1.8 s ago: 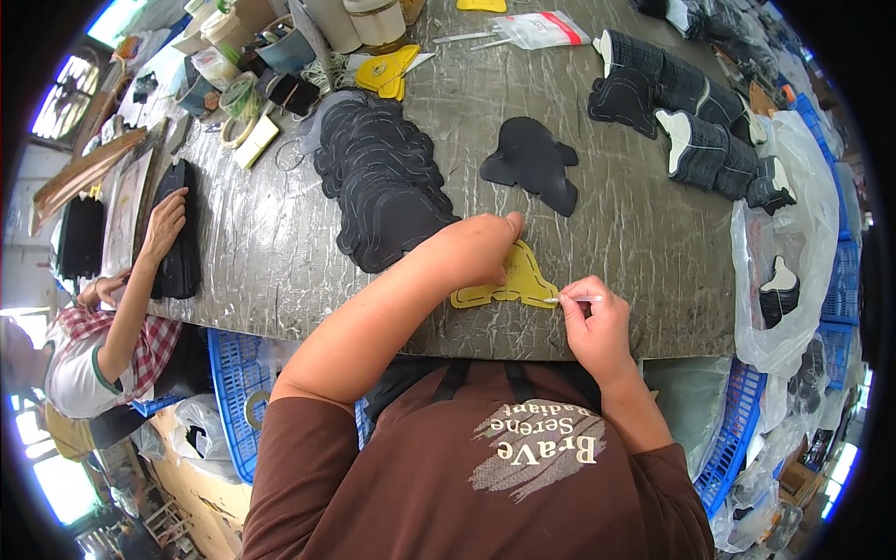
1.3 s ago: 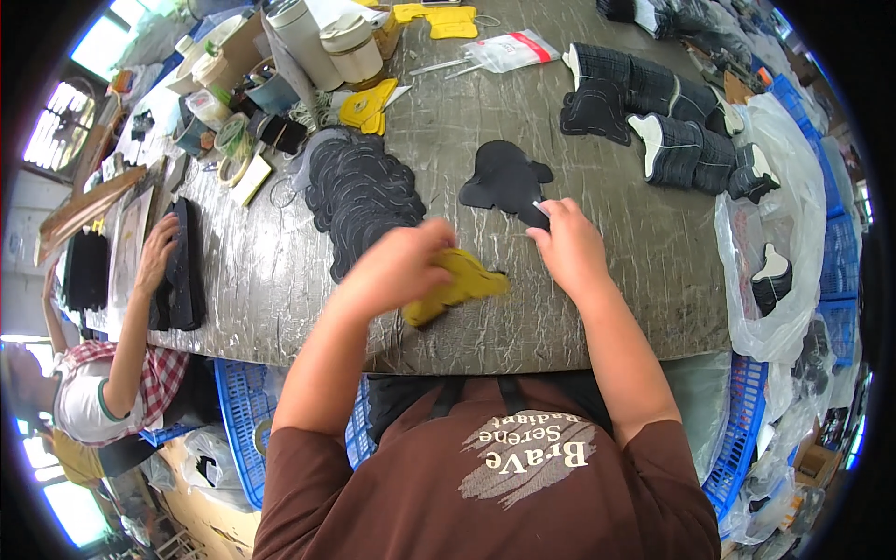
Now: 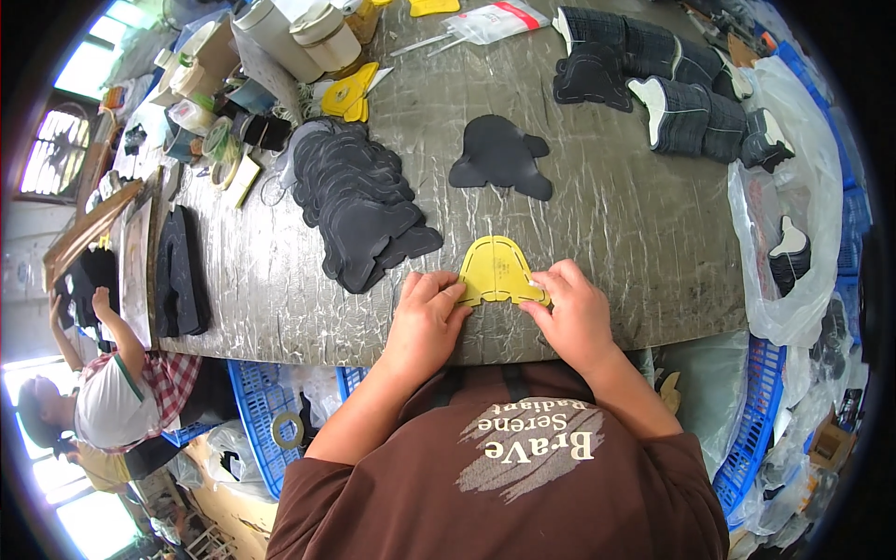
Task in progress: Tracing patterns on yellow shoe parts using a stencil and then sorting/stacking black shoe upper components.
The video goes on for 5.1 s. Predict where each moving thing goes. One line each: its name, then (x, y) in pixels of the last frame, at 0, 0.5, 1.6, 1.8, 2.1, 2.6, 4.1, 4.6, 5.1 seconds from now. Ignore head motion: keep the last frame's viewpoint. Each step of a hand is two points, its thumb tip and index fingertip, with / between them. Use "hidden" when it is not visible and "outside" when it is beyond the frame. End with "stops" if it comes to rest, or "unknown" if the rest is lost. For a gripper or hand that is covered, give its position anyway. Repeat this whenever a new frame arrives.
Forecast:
yellow slotted stencil: (497, 273) (495, 271) (472, 275) stops
thin white marking pen: (535, 286) (535, 289) (480, 269) (479, 268) (490, 245) (508, 219) (550, 256) (566, 286) (568, 314)
left hand: (462, 312)/(461, 288) (464, 308)/(463, 291) (523, 360)/(499, 311) (523, 360)/(499, 308) (526, 358)/(500, 300) (528, 356)/(506, 294) stops
right hand: (525, 309)/(535, 282) (524, 308)/(533, 280) (470, 277)/(471, 275) (475, 272)/(476, 269) (481, 254)/(484, 250) (491, 229)/(497, 225) (539, 256)/(543, 255) (553, 285)/(560, 288) (559, 307)/(565, 307)

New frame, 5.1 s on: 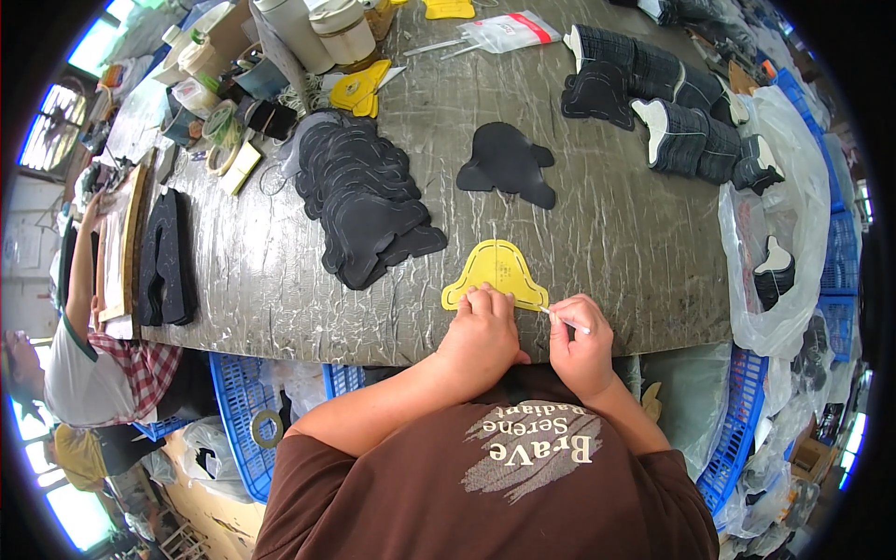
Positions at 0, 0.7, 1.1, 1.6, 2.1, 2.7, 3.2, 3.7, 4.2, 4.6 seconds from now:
yellow slotted stencil: (496, 276) (496, 276) (496, 276) (496, 276) (496, 276) (496, 276) (497, 283) (494, 282) (314, 198) (500, 286)
thin white marking pen: (566, 321) (486, 306) (474, 307) (519, 289) (529, 285) (543, 293) (581, 266) (542, 167) (558, 208) (542, 294)
black bell-shaped shoe piece: (505, 162) (505, 162) (505, 162) (505, 162) (505, 162) (505, 162) (505, 162) (507, 162) (511, 214) (538, 302)
left hand: (516, 359)/(500, 296) (485, 281)/(487, 262) (486, 283)/(487, 262) (484, 283)/(486, 264) (482, 283)/(485, 265) (482, 284)/(485, 267) (482, 278)/(500, 245) (482, 281)/(494, 241) (302, 201)/(306, 194) (490, 275)/(479, 242)
right hand: (557, 313)/(564, 314) (477, 309)/(482, 307) (467, 307)/(471, 306) (501, 293)/(509, 292) (512, 289)/(520, 288) (527, 295)/(537, 294) (571, 264)/(571, 256) (530, 200)/(547, 178) (537, 245)/(546, 228) (529, 322)/(542, 290)

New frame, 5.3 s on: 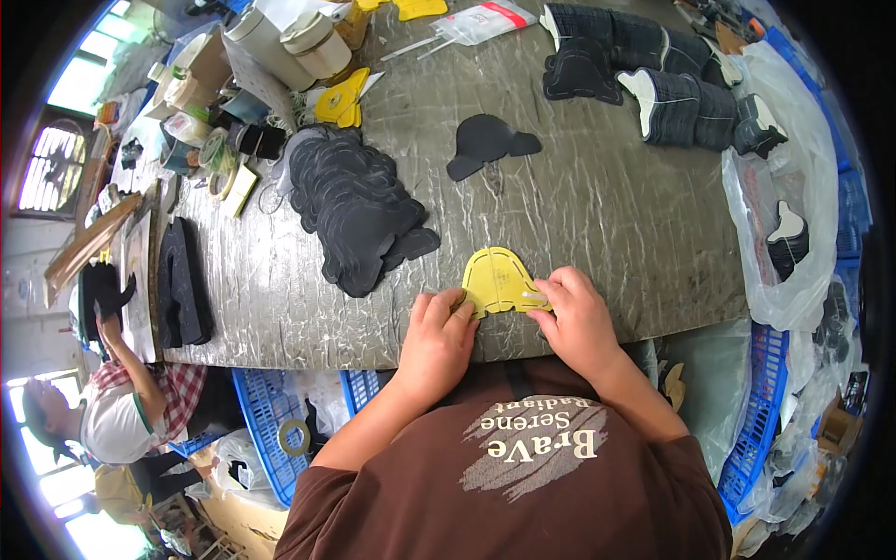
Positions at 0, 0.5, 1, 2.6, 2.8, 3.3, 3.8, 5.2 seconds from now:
yellow slotted stencil: (498, 283) (502, 281) (502, 280) (478, 286) stops
thin white marking pen: (533, 295) (535, 295) (537, 296) (485, 287) (486, 275) (498, 244) (518, 227) (567, 289)
left hand: (470, 326)/(468, 304) (472, 323)/(473, 306) (473, 322)/(474, 307) (523, 372)/(503, 319) (523, 367)/(502, 313) (524, 363)/(509, 303) stops
right hand: (534, 316)/(538, 288) (536, 316)/(541, 288) (535, 314)/(541, 288) (480, 298)/(482, 295) (477, 284)/(484, 279) (486, 252)/(494, 248) (504, 235)/(511, 232) (554, 285)/(561, 288)

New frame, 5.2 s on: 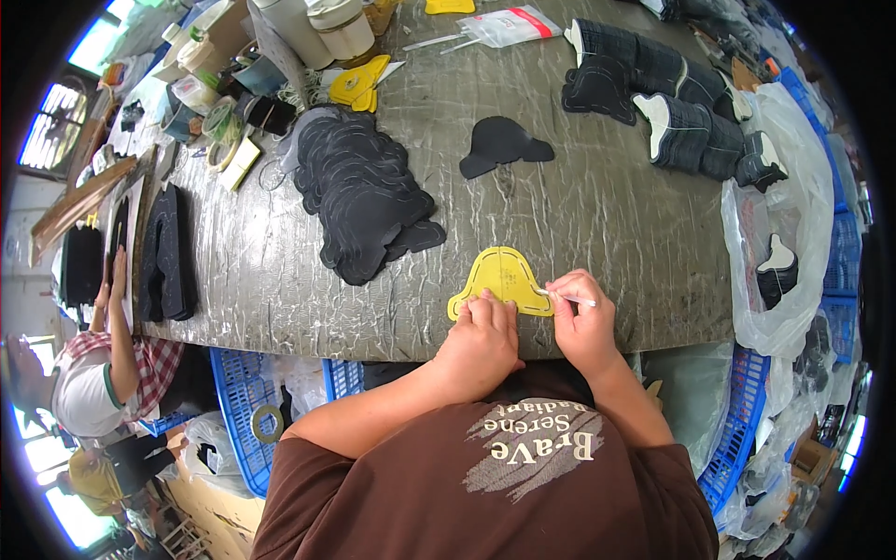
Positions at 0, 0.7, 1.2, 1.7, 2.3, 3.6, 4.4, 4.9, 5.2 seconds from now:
yellow slotted stencil: (500, 281) (500, 281) (500, 281) (500, 281) (500, 281) (500, 281) (477, 270) (333, 213) (501, 274)
thin white marking pen: (566, 297) (571, 325) (544, 310) (479, 310) (521, 294) (559, 300) (562, 152) (571, 198) (566, 277)
black bell-shaped shoe piece: (503, 144) (503, 144) (503, 144) (503, 144) (503, 144) (503, 144) (502, 145) (521, 203) (539, 276)
left hand: (510, 365)/(503, 305) (510, 363)/(502, 305) (491, 289)/(490, 271) (491, 287)/(490, 271) (494, 291)/(489, 272) (490, 291)/(488, 271) (462, 263)/(453, 231) (320, 214)/(320, 209) (497, 260)/(483, 230)
right hand: (553, 291)/(560, 295) (558, 319)/(568, 323) (528, 310)/(537, 308) (472, 312)/(479, 311) (504, 298)/(512, 296) (544, 302)/(552, 300) (563, 167)/(561, 159) (560, 225)/(568, 219) (548, 309)/(562, 274)

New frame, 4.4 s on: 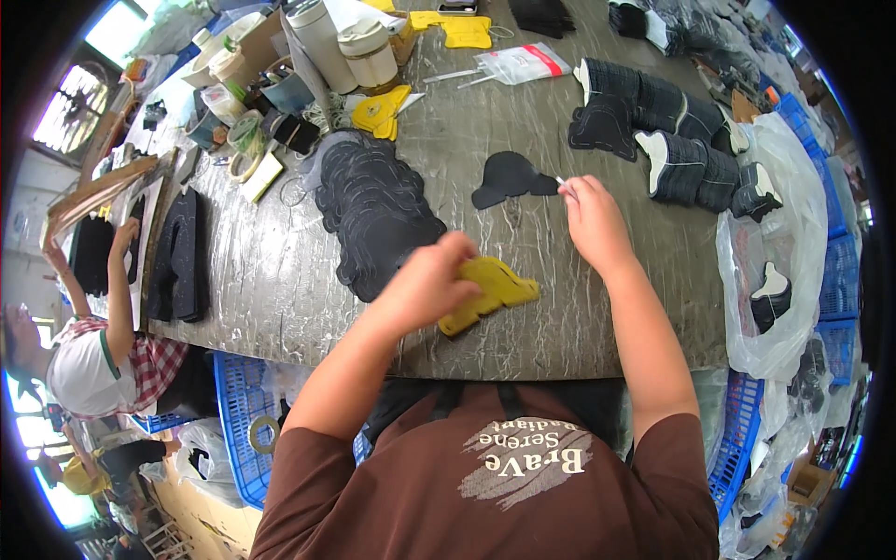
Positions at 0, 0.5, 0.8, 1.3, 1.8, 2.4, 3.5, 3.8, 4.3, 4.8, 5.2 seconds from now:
yellow slotted stencil: (484, 291) (355, 231) (504, 297) (519, 299) (517, 297) (517, 295) (505, 295) stops
thin white marking pen: (566, 186) (573, 230) (566, 304) (553, 324) (547, 329) (548, 326) (549, 319) (548, 289) (502, 294) (514, 277) (522, 266)
black bell-shaped shoe piece: (511, 178) (527, 233) (541, 301) hidden hidden hidden hidden hidden hidden hidden hidden
left hand: (468, 287)/(462, 257) (338, 233)/(338, 227) (501, 286)/(489, 257) (488, 336)/(489, 309) (482, 336)/(484, 316) (480, 334)/(483, 317) (513, 364)/(508, 322) (524, 382)/(507, 326) stops
right hand: (567, 200)/(565, 193) (562, 255)/(569, 249) (548, 334)/(562, 301) (546, 341)/(555, 314) (541, 341)/(550, 315) (541, 338)/(550, 315) (544, 331)/(551, 313) (530, 291)/(534, 291) (491, 299)/(497, 296) (502, 280)/(508, 277) (508, 269)/(516, 267)

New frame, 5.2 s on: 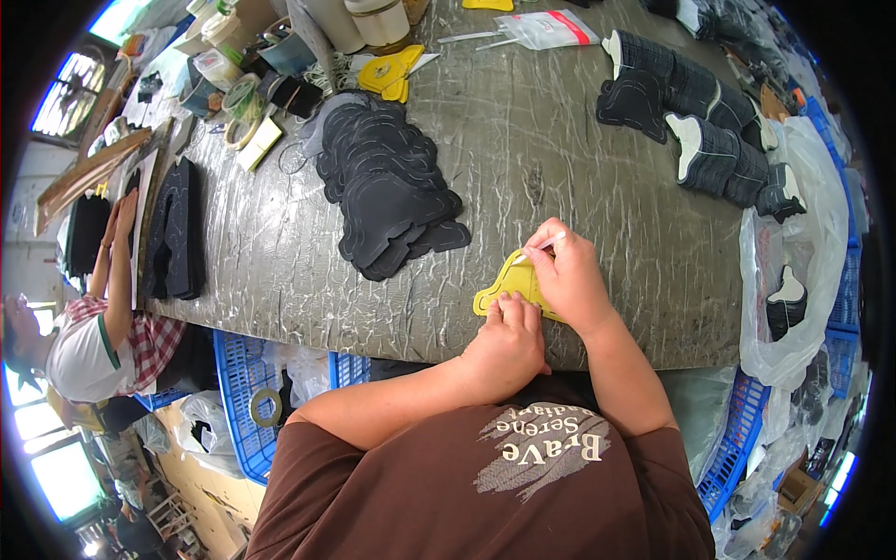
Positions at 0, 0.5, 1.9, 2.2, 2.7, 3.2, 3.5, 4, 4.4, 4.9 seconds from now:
thin white marking pen: (542, 246) (558, 238) (588, 282) (594, 307) (597, 333) (573, 311) (511, 312) (505, 316) (532, 303) (533, 307)
left hand: (536, 370)/(523, 310) (537, 370)/(524, 310) (536, 370)/(525, 308) (536, 371)/(525, 308) (535, 369)/(524, 308) (511, 287)/(510, 277) stops
right hand: (526, 248)/(534, 248) (541, 238)/(551, 239) (574, 279)/(580, 280) (583, 301)/(588, 304) (586, 325)/(593, 328) (564, 311)/(573, 311) (499, 316)/(506, 310) (495, 317)/(502, 316) (518, 308)/(527, 306) (517, 309)/(527, 309)

